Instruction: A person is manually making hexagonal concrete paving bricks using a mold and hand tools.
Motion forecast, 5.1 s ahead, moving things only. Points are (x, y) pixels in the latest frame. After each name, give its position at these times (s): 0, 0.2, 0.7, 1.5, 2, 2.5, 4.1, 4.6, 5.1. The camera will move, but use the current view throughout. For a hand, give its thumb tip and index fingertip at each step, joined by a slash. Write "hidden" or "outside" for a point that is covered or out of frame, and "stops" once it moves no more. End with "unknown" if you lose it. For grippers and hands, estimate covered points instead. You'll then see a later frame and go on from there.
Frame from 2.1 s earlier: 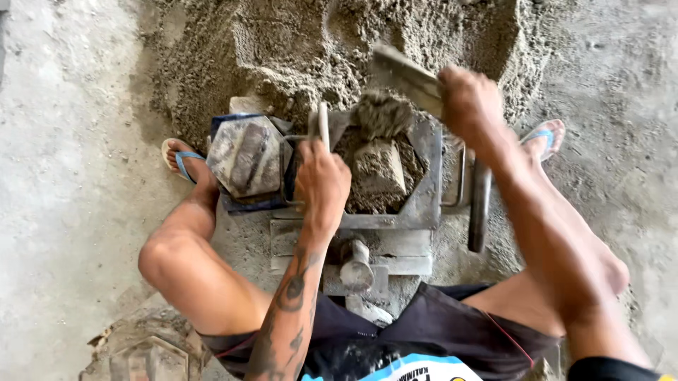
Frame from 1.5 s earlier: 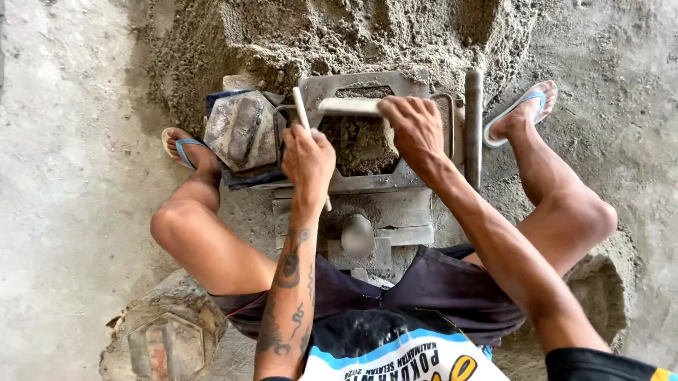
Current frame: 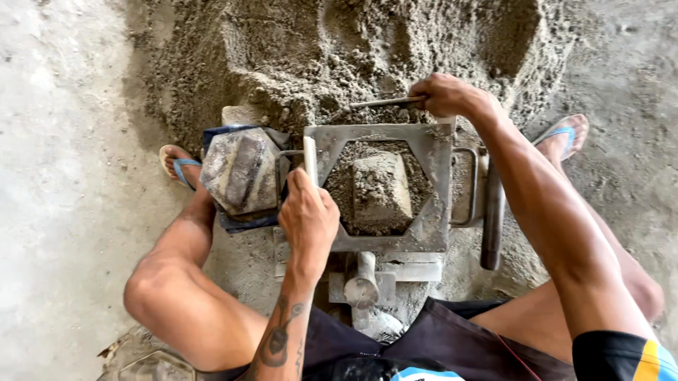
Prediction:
white plastic stick: (311, 175) (312, 170) (375, 151) (363, 158) (355, 141) (312, 176) hidden (324, 66) (324, 66)
wooden scraper board: (394, 103) (389, 99) (414, 150) (408, 181) (411, 234) (378, 153) hidden (420, 62) (420, 62)
left hand: (315, 187)/(300, 172) (316, 185)/(302, 169) (362, 170)/(366, 152) (366, 183)/(354, 164) (349, 161)/(349, 140) (316, 186)/(309, 177) (384, 174)/(375, 124) (413, 256)/(412, 199) outside
right hand: (419, 102)/(417, 112) (424, 97)/(413, 106) (437, 187)/(431, 170) (425, 215)/(423, 196) (443, 213)/(440, 218) (410, 138)/(416, 147) (502, 171)/(451, 130) (487, 287)/(478, 261) outside

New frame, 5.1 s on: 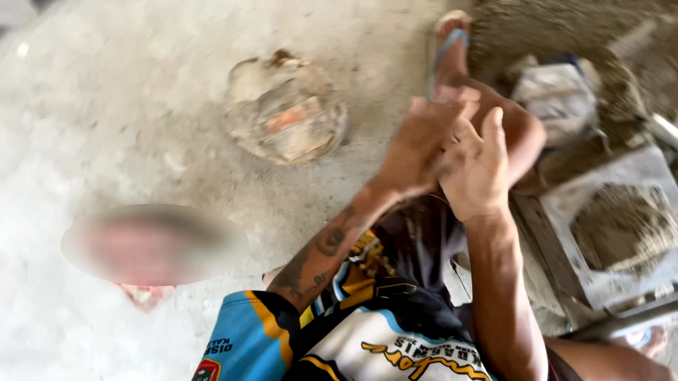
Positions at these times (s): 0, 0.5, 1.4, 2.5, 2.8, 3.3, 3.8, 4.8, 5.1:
hexagonal press plate with reddish wooden handle: (291, 119) (295, 113) (654, 214) (641, 233) (624, 236) (620, 230) stops
thick metal rod: (630, 321) (630, 321) (630, 321) (630, 321) (622, 315) (621, 301) outside (622, 261) (588, 283)
left hand: (473, 147)/(471, 97) (304, 130)/(287, 114) (636, 233)/outside (649, 241)/(654, 235) (627, 247)/(646, 240) (619, 249)/(646, 236) (576, 223)/(645, 177) (577, 207)/(645, 188) (577, 210)/(644, 189)
right hand: (500, 108)/(436, 100) (317, 121)/(302, 104) outside outside/(653, 254) (578, 326)/(592, 346) (593, 312)/(585, 320) outside (623, 278)/(584, 286) (583, 308)/(549, 322)

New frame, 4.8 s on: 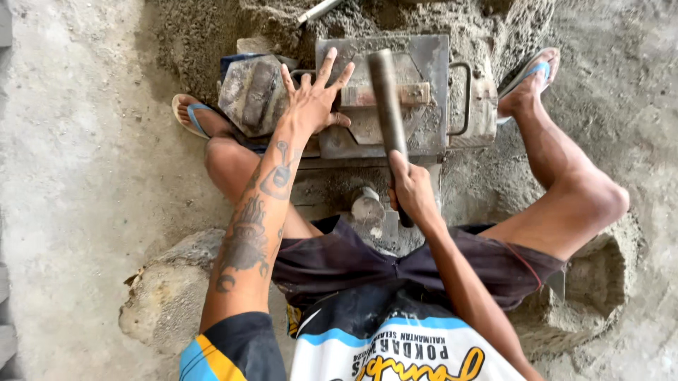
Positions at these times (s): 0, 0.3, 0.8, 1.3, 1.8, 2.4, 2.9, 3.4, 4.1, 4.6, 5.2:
hexagonal press plate with reddish wooden handle: (382, 96) (382, 96) (382, 96) (382, 96) (382, 96) (382, 96) (384, 88) (148, 190) (178, 308) (170, 309) (170, 309)
thick metal rod: (392, 132) (407, 160) (405, 182) (408, 137) (455, 119) (450, 120) stops
left hand: (349, 122)/(352, 64) (352, 123)/(354, 64) (351, 125)/(354, 55) (354, 127)/(355, 59) (394, 115)/(380, 54) (398, 115)/(377, 54) (374, 98)/(372, 77) (166, 201)/(130, 189) (193, 309)/(173, 315) (199, 255)/(171, 214) (641, 345)/outside
right hand: (393, 156)/(390, 187) (414, 191)/(415, 224) (412, 195)/(411, 230) (412, 149)/(402, 185) (466, 127)/(440, 162) (453, 129)/(439, 159) (417, 100)/(416, 75) (182, 208)/(162, 158) (195, 315)/(178, 291) (193, 206)/(185, 207) outside/(632, 243)

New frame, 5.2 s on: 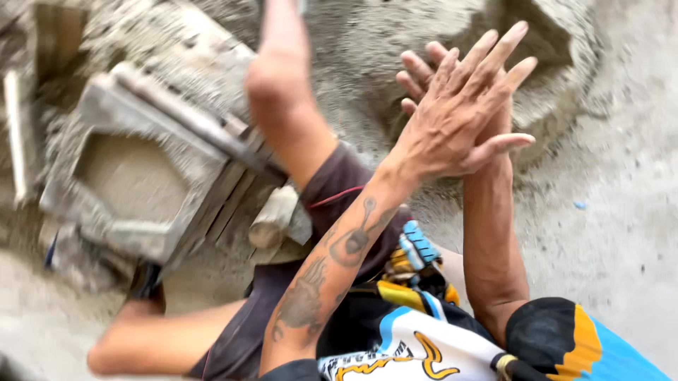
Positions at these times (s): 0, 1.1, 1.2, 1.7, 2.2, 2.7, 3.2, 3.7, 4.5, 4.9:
flat rectangular metal trowel: hidden (520, 111) (477, 86) (182, 138) (105, 154) (108, 227) (127, 214) (120, 191) (106, 149) (121, 147)
left hand: (530, 141)/(531, 64) (345, 90)/(356, 72) (243, 120)/(254, 100) (50, 274)/(65, 253) (38, 261)/(52, 248) outside outside outside outside/(20, 269) outside
right hand: (503, 60)/(433, 51) (547, 117)/(502, 123) (511, 63)/(512, 49) (173, 145)/(190, 131) (124, 157)/(109, 159) (99, 244)/(103, 234) (124, 225)/(141, 212) (72, 128)/(92, 130) (88, 158)/(97, 141) (92, 194)/(116, 197)

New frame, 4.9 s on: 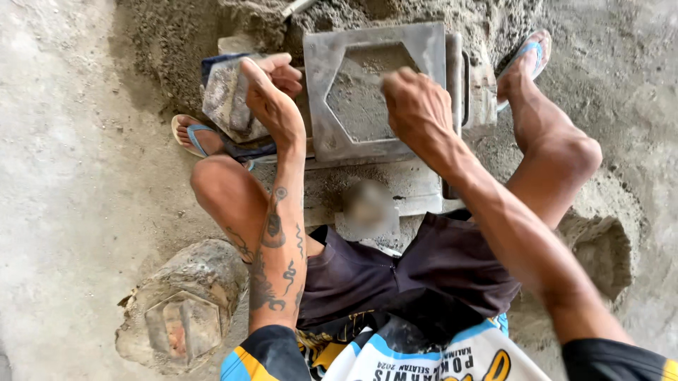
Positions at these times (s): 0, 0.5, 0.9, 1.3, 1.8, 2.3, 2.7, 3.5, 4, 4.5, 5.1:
flat rectangular metal trowel: (451, 82) (497, 104) (640, 241) (467, 270) (463, 264) (553, 268) (646, 184) (431, 88) (440, 91) (439, 94) (446, 85)
left hand: (247, 70)/(290, 59) (342, 83)/(350, 106) (632, 169)/(653, 162) (516, 239)/(513, 229) (510, 244)/(501, 236) (596, 238)/(592, 236) (658, 154)/(658, 145) (407, 78)/(397, 73) (347, 70)/(339, 38) (355, 59)/(357, 47) (345, 65)/(334, 33)
right hand: (394, 82)/(393, 99) (514, 87)/(500, 111) (650, 248)/(643, 241) (461, 272)/(457, 269) (459, 262)/(452, 259) (542, 267)/(543, 268) (626, 194)/(626, 198) (425, 110)/(430, 113) (430, 114)/(437, 123) (432, 118)/(441, 126) (433, 109)/(435, 114)

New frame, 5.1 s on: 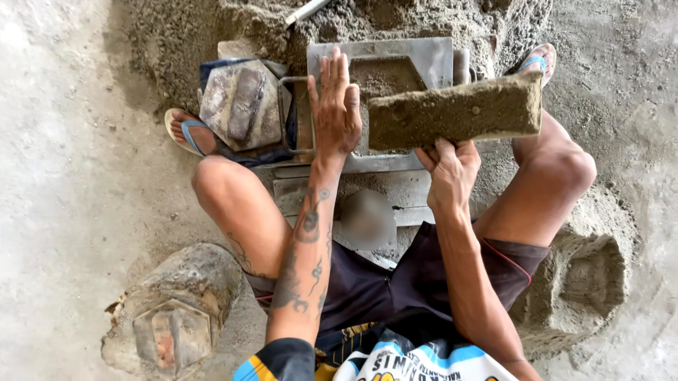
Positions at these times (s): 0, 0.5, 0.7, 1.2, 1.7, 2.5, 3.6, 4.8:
flat rectangular metal trowel: (454, 113) (547, 76) (434, 54) (420, 82) (453, 102) (352, 120) (449, 51) (464, 125)
left hand: (352, 89)/(341, 53) (358, 93)/(351, 61) (333, 74)/(338, 46) (398, 140)/(386, 121) (395, 129)/(391, 132) (315, 76)/(313, 58) (323, 82)/(331, 75) (363, 96)/(343, 57)
right hand: (440, 136)/(442, 141) (522, 115)/(513, 116) (452, 82)/(454, 85) (429, 98)/(436, 101) (461, 118)/(462, 126) (361, 135)/(377, 147) (468, 72)/(464, 96) (476, 130)/(471, 146)

